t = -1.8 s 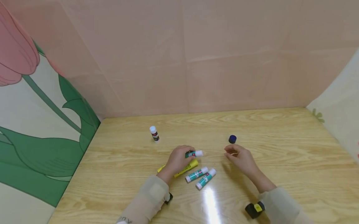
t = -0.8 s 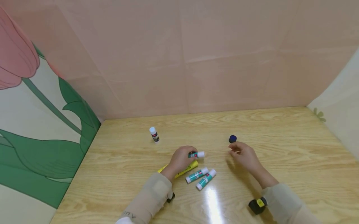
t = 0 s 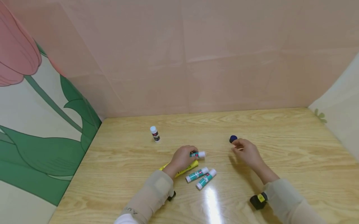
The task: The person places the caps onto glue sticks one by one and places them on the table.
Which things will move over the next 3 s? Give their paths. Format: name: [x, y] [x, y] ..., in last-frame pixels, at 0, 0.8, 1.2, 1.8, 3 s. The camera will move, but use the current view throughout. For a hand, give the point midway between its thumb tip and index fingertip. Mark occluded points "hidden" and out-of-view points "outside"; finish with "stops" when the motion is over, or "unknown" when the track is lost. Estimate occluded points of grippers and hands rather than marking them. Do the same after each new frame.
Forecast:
right hand: [242, 146] [244, 143] [245, 142] [245, 141] [240, 138]

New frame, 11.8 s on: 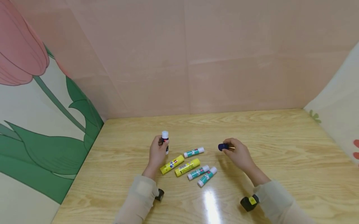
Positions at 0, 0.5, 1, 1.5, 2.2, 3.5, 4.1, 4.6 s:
dark blue glue stick cap: [223, 147] [222, 147] [221, 147] [221, 146] [219, 146] [214, 147] [213, 148] [212, 149]
dark blue glue stick with red label: [165, 141] [166, 142] [168, 143] [171, 144] [177, 147] [185, 151] [188, 153] [191, 155]
left hand: [175, 139] [176, 139] [179, 140] [182, 142] [188, 144] [197, 149] [200, 151] [202, 153]
right hand: [232, 147] [232, 147] [231, 147] [230, 146] [228, 147] [225, 147] [224, 148] [222, 148]

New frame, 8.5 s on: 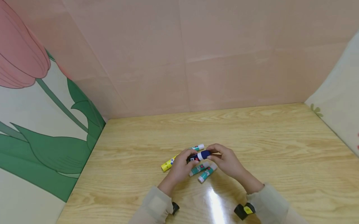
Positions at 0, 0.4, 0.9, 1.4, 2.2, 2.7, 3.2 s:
dark blue glue stick with red label: [195, 159] [194, 158] [196, 158] [196, 158] [197, 158] [199, 157] [203, 153]
left hand: [208, 157] [208, 156] [209, 157] [209, 157] [210, 157] [212, 156] [215, 153]

